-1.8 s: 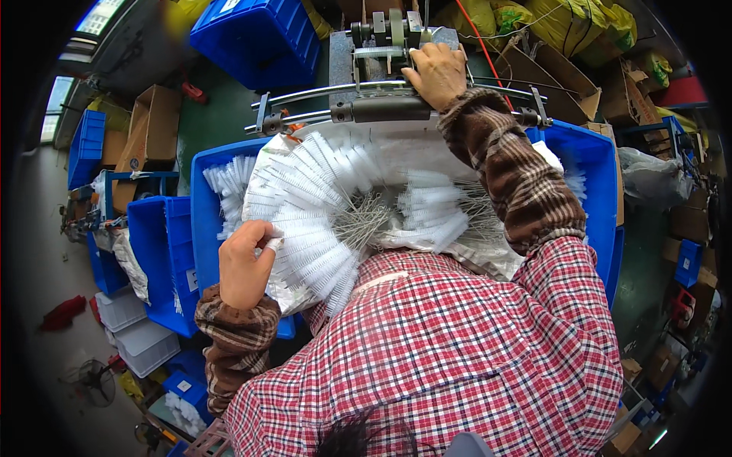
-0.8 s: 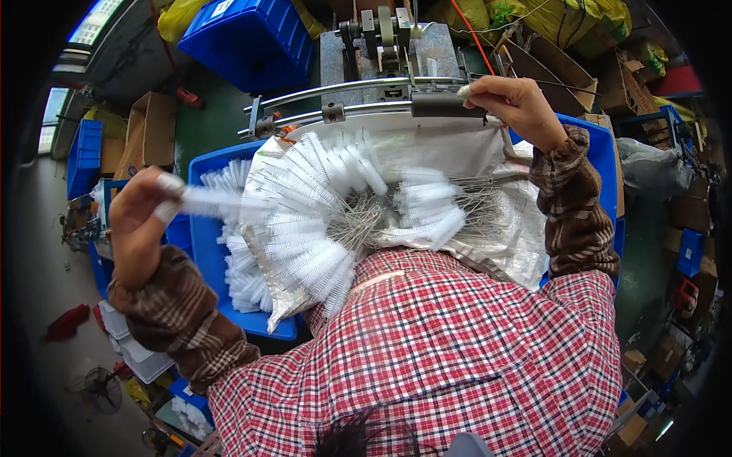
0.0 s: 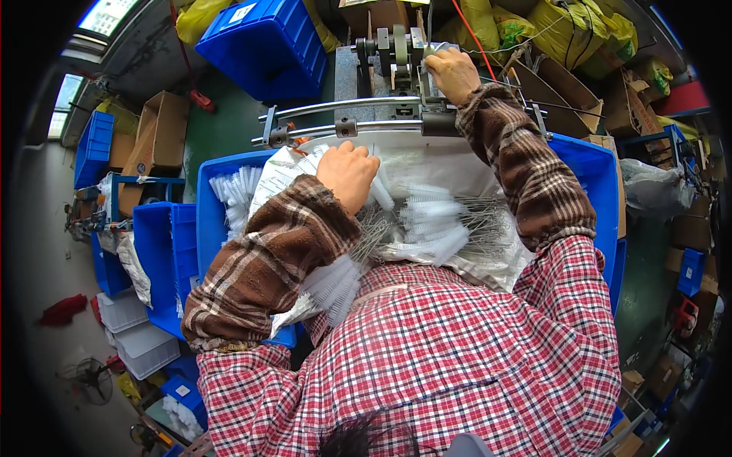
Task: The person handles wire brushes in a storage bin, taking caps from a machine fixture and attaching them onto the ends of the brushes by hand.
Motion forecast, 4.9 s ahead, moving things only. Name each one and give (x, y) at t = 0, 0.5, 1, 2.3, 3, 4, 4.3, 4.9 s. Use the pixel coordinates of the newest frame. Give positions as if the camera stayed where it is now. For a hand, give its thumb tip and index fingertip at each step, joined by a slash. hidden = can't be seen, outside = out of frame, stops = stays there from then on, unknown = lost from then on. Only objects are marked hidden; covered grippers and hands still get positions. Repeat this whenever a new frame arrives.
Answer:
sliding metal carriage with dark sleeve: (455, 123) (455, 123) (446, 125) hidden (454, 124) (393, 125) (448, 125) (448, 122)
white bristle wire brush: (441, 49) (443, 51) (435, 70) hidden hidden hidden hidden hidden
white bristle wire brush: hidden hidden (354, 184) (412, 120) (440, 51) (384, 68) (436, 69) hidden
white bristle wire brush: (382, 195) (382, 195) (382, 195) (382, 195) (382, 195) (387, 206) (384, 190) (413, 162)
left hand: (359, 180)/(367, 167) (354, 178)/(361, 172) (329, 170)/(334, 166) (399, 124)/(402, 113) (363, 203)/(370, 189) (362, 201)/(369, 195) (332, 177)/(343, 168) (367, 145)/(381, 134)
right hand: (429, 68)/(426, 66) (439, 72)/(432, 63) (452, 90)/(460, 72) (422, 125)/(418, 114) (427, 69)/(422, 65) (408, 87)/(416, 73) (459, 81)/(464, 73) (409, 161)/(399, 148)

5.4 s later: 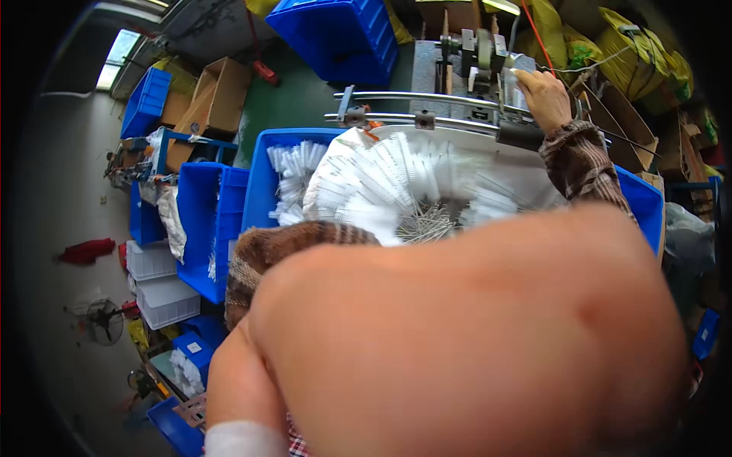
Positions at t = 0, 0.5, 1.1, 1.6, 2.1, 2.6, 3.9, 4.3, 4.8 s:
sliding metal carriage with dark sleeve: (526, 137) (526, 137) (526, 137) (524, 137) (467, 128) (516, 136) stops
white bristle wire brush: (520, 65) (513, 61) (508, 60) (510, 77) (459, 70) (514, 80) hidden hidden hidden
white bristle wire brush: hidden hidden hidden (365, 224) (367, 223) (363, 175) (507, 58) (509, 58) (506, 77)
left hand: (316, 298)/(417, 253) (200, 322)/(306, 257) (358, 203)/(361, 173) (336, 226)/(339, 213) (327, 226)/(334, 215) (305, 176)/(316, 163) (376, 175)/(392, 161) (372, 165)/(385, 160) (358, 164)/(375, 156)
right hand: (509, 80)/(504, 72) (506, 78)/(496, 69) (504, 79)/(490, 70) (528, 103)/(538, 85) (481, 93)/(491, 83) (546, 95)/(544, 89) (492, 74)/(486, 69) (506, 76)/(497, 70) (525, 102)/(538, 84)

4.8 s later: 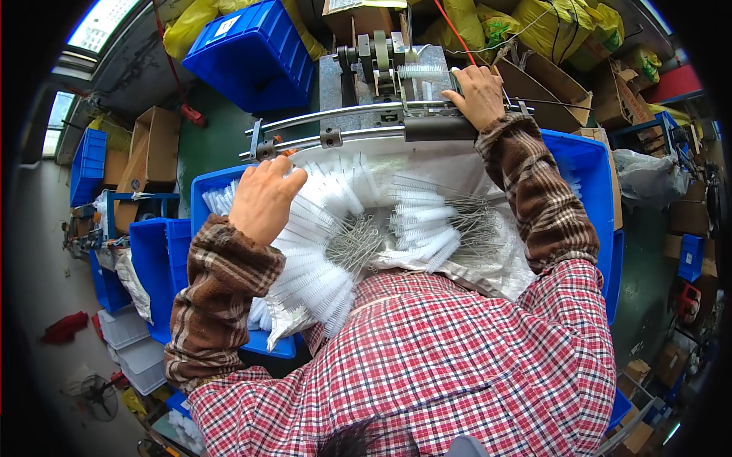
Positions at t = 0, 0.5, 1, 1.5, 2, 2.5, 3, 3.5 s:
sliding metal carriage with dark sleeve: (440, 128) (384, 132) (442, 129) (442, 129) (442, 129) (441, 128) (383, 133) (442, 129)
white bristle wire brush: (422, 72) (372, 76) (437, 79) hidden hidden hidden hidden hidden
white bristle wire brush: hidden (299, 185) (329, 178) (403, 88) (423, 53) (424, 71) (369, 76) (432, 78)
left hand: (281, 190)/(295, 179) (264, 193)/(266, 179) (285, 173)/(292, 164) (328, 148)/(333, 131) (269, 208)/(270, 198) (263, 221)/(262, 210) (260, 231)/(260, 218) (245, 218)/(252, 206)
right hand: (444, 93)/(454, 72) (395, 94)/(405, 81) (474, 88)/(472, 84) (407, 93)/(406, 89) (417, 74)/(408, 68) (447, 93)/(454, 72) (396, 94)/(404, 81) (469, 86)/(465, 80)

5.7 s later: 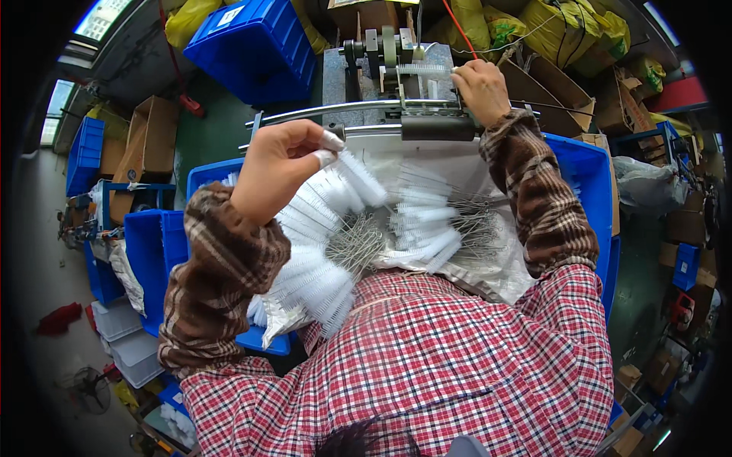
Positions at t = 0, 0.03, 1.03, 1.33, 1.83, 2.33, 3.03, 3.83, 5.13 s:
sliding metal carriage with dark sleeve: (438, 128) (441, 127) (444, 126) (444, 126) (431, 127) (415, 127) (445, 127) stops
white bristle wire brush: (361, 178) (369, 175) (431, 51) (434, 50) (417, 70) (401, 70) hidden hidden hidden
white bristle wire brush: hidden hidden hidden hidden (294, 205) (267, 201) (357, 152) (431, 50) (426, 70)
left hand: (322, 159)/(329, 149) (332, 156)/(339, 145) (286, 184)/(288, 172) (269, 188)/(270, 177) (258, 193)/(259, 182) (225, 200)/(233, 186) (312, 144)/(319, 134) (295, 197)/(296, 183) (259, 182)/(263, 176)
right hand: (452, 79)/(455, 72) (455, 77)/(458, 71) (424, 75)/(413, 70) (425, 75)/(413, 66) (437, 92)/(446, 75) (425, 90)/(433, 78) (450, 145)/(438, 124) (420, 70)/(413, 67) (451, 83)/(457, 74)

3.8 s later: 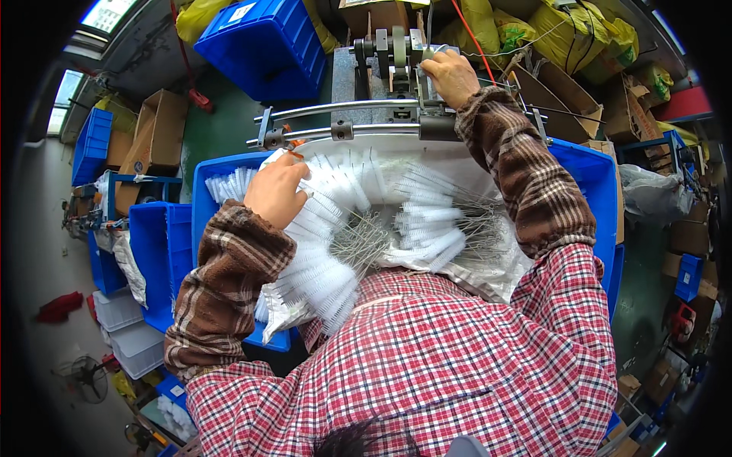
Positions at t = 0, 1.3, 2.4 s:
white bristle wire brush: (441, 51) (435, 72) hidden
white bristle wire brush: hidden (304, 187) (441, 52)
left hand: (301, 193)/(303, 179) (266, 176)/(270, 170) (284, 194)/(284, 181)
right hand: (430, 71)/(423, 68) (460, 85)/(466, 76) (430, 73)/(421, 70)

